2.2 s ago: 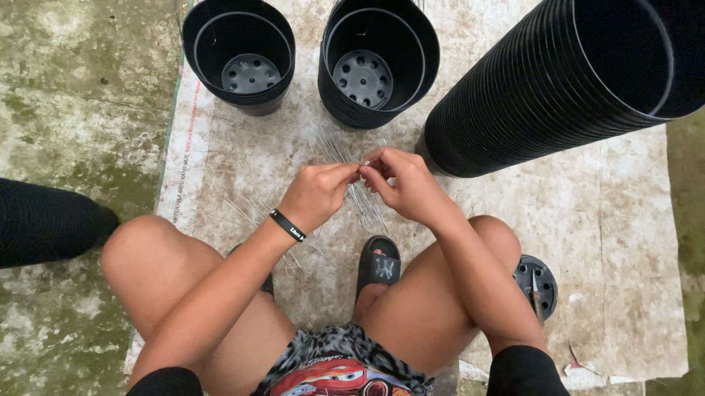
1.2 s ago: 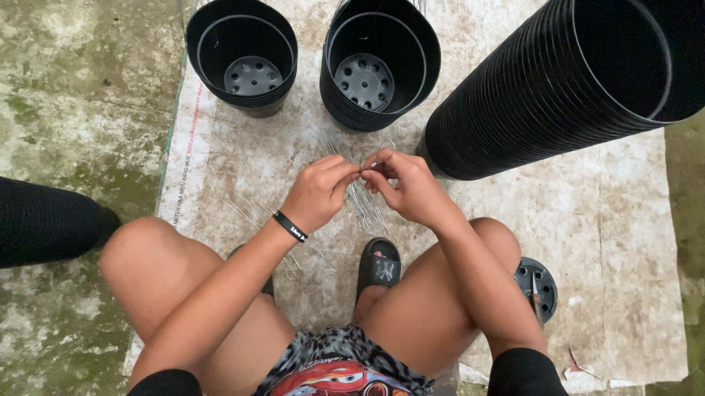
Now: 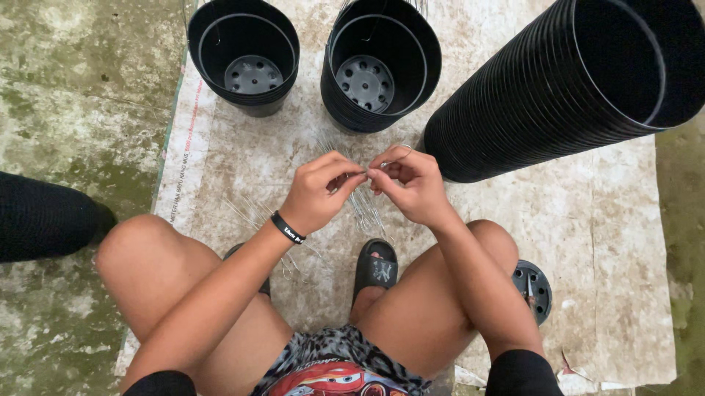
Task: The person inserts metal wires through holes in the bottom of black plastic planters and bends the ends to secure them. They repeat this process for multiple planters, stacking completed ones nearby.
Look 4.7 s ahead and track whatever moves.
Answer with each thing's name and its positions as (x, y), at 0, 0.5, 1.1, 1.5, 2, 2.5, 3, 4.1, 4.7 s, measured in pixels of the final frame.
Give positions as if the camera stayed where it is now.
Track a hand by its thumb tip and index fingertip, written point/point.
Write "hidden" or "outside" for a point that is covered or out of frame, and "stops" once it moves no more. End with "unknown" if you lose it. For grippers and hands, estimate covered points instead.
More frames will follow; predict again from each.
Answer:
three-strand wire hanger with loop: (367, 175) (374, 218) (374, 194) (366, 179) (371, 180) (372, 184) (371, 182) (365, 186) (359, 178)
left hand: (363, 180)/(362, 173) (360, 228)/(362, 227) (367, 209)/(359, 207) (362, 187)/(361, 187) (360, 187)/(359, 190) (365, 196)/(363, 196) (364, 192)/(367, 188) (363, 193)/(361, 189) (355, 184)/(357, 179)
right hand: (372, 175)/(372, 169) (390, 224)/(386, 216) (383, 188)/(383, 189) (366, 179)/(375, 180) (378, 180)/(375, 172) (377, 181)/(380, 184) (377, 187)/(377, 162) (368, 184)/(374, 183) (363, 181)/(360, 174)

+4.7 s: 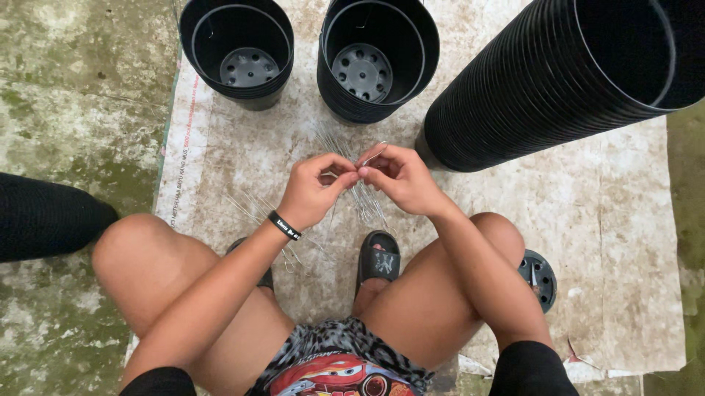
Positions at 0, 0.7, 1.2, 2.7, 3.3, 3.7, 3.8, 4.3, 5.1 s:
three-strand wire hanger with loop: (358, 171) (380, 166) (368, 165) (377, 160) (367, 164) (363, 164) (365, 167) (363, 180) (348, 169)
left hand: (354, 176)/(355, 171) (348, 185)/(350, 178) (342, 182)/(344, 180) (340, 177)/(346, 166) (347, 174)/(351, 159) (360, 179)/(357, 167) (361, 183)/(359, 174) (361, 187)/(359, 185) (347, 164)/(348, 152)
right hand: (362, 174)/(359, 167) (388, 144)/(386, 147) (374, 164)/(378, 158) (382, 153)/(379, 157) (371, 161)/(370, 167) (374, 160)/(379, 143) (375, 166)/(371, 145) (371, 183)/(369, 176) (355, 177)/(353, 175)

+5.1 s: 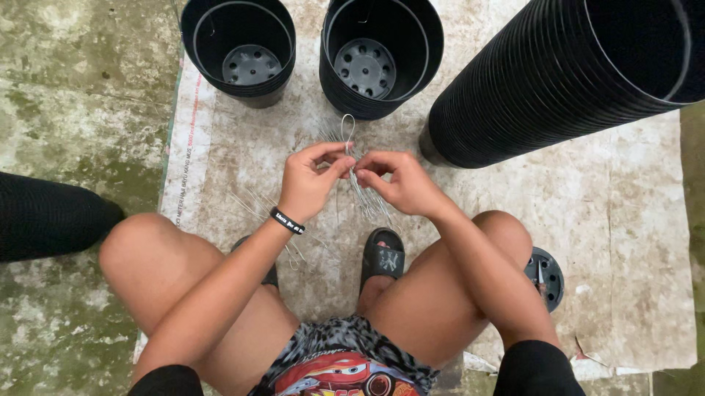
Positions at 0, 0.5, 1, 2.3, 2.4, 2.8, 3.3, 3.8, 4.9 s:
three-strand wire hanger with loop: (351, 167) (351, 168) (350, 166) (282, 115) (283, 117) (297, 118) (368, 153) (447, 125) (470, 123)
left hand: (350, 161)/(351, 149) (349, 171)/(355, 148) (347, 165)/(353, 145) (246, 86)/(248, 97) (247, 87)/(248, 100) (283, 103)/(285, 102) (367, 159)/(367, 150) (353, 169)/(352, 170) (336, 168)/(333, 173)
right hand: (358, 175)/(356, 173) (368, 174)/(368, 174) (353, 183)/(347, 183) (400, 188)/(407, 195) (394, 191)/(404, 194) (389, 193)/(396, 178) (375, 150)/(374, 153) (465, 102)/(461, 115) (509, 106)/(499, 113)

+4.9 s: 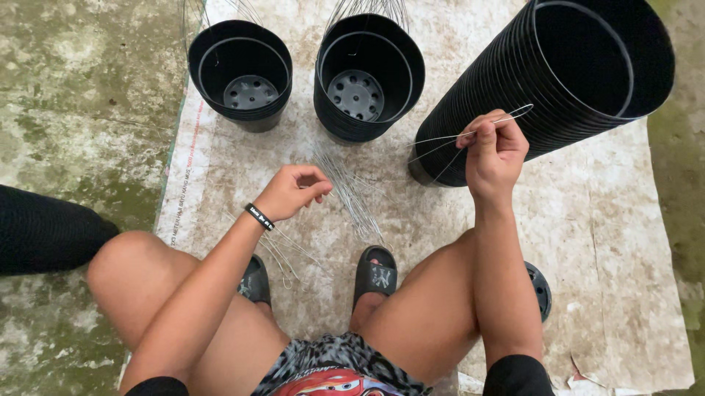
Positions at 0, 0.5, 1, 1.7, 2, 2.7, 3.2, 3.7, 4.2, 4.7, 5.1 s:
three-strand wire hanger with loop: (452, 140) (459, 135) (355, 165) (288, 135) (291, 133) outside outside (349, 32) (349, 32) (316, 47) (360, 44)
black plastic planter: (595, 57) (595, 57) (595, 57) (585, 57) (642, 38) (344, 210) (321, 224) (329, 210) (331, 210) (336, 217) (336, 209)
left hand: (329, 185)/(326, 190) (327, 183)/(315, 178) (347, 165)/(350, 153) (285, 132)/(285, 128) (289, 126)/(288, 122) outside outside outside (290, 121)/(300, 112) (256, 191)/(263, 192) (258, 141)/(266, 141)
right hand: (486, 124)/(478, 130) (482, 117)/(473, 128) (374, 162)/(384, 135) (538, 94)/(540, 106) (627, 57)/(624, 72) (360, 287)/(364, 273) (388, 197)/(387, 164) (386, 141)/(382, 142) (402, 148)/(400, 152) (413, 143)/(405, 150) (423, 172)/(411, 175)

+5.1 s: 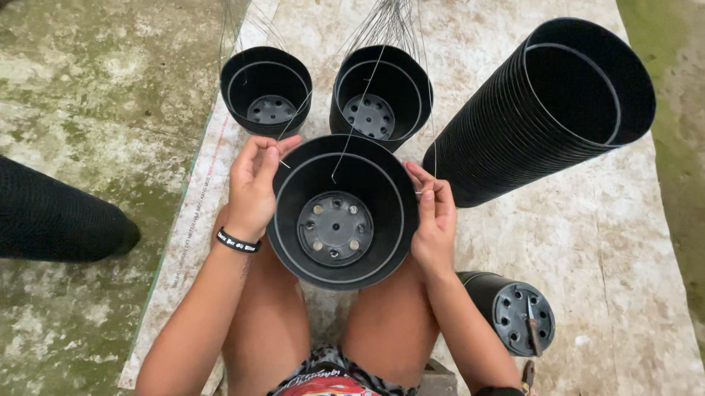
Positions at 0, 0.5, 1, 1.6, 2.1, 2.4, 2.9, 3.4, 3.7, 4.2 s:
three-strand wire hanger with loop: (374, 68) (293, 111) (223, 125) (218, 155) (215, 152) (213, 162) (284, 103) (376, 91) (382, 94) (387, 113)
black plastic planter: (344, 212) (311, 230) (305, 231) (304, 234) (305, 234) (305, 235) (315, 230) (332, 227) stops
left hand: (277, 150)/(284, 150) (259, 174)/(262, 178) (245, 172)/(247, 177) (241, 173)/(246, 176) (244, 171)/(247, 174) (247, 171)/(250, 174) (254, 176)/(257, 181) (275, 178)/(277, 181) (277, 177)/(280, 180) (277, 172)/(281, 175)
right hand: (428, 187)/(417, 190) (410, 196)/(404, 195) (379, 206)/(378, 201) (376, 213)/(378, 207) (379, 211)/(380, 206) (373, 213)/(377, 210) (392, 197)/(389, 186) (394, 198)/(397, 182) (381, 195)/(398, 187) (380, 187)/(396, 191)

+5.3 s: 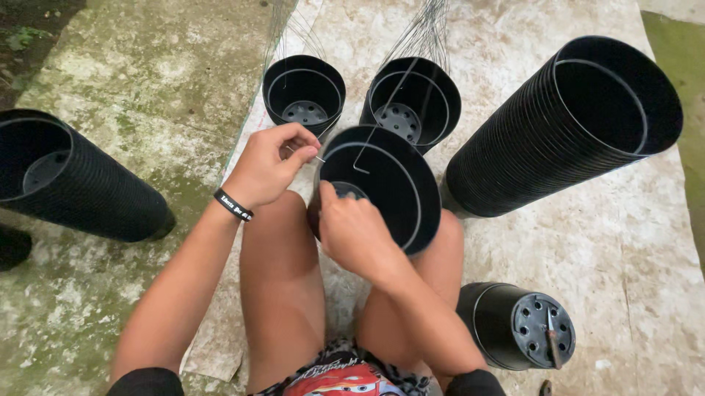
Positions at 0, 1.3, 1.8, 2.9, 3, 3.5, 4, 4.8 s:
three-strand wire hanger with loop: (394, 88) (361, 94) (370, 101) (352, 110) (355, 111) (334, 116) (329, 115) (382, 133)
black plastic planter: (377, 192) (365, 201) (370, 192) (371, 190) (370, 190) stops
left hand: (313, 151)/(314, 147) (349, 171)/(348, 164) (347, 181)/(347, 161) (343, 228)/(340, 214) (345, 230)/(342, 217) (340, 239)/(337, 233) (350, 233)/(347, 228) (346, 240)/(349, 236)
right hand: (327, 217)/(330, 189) (379, 205)/(376, 186) (372, 212)/(369, 193) (359, 246)/(368, 242) (359, 247)/(366, 243) (358, 254)/(361, 246) (365, 247)/(366, 233) (363, 226)/(367, 228)

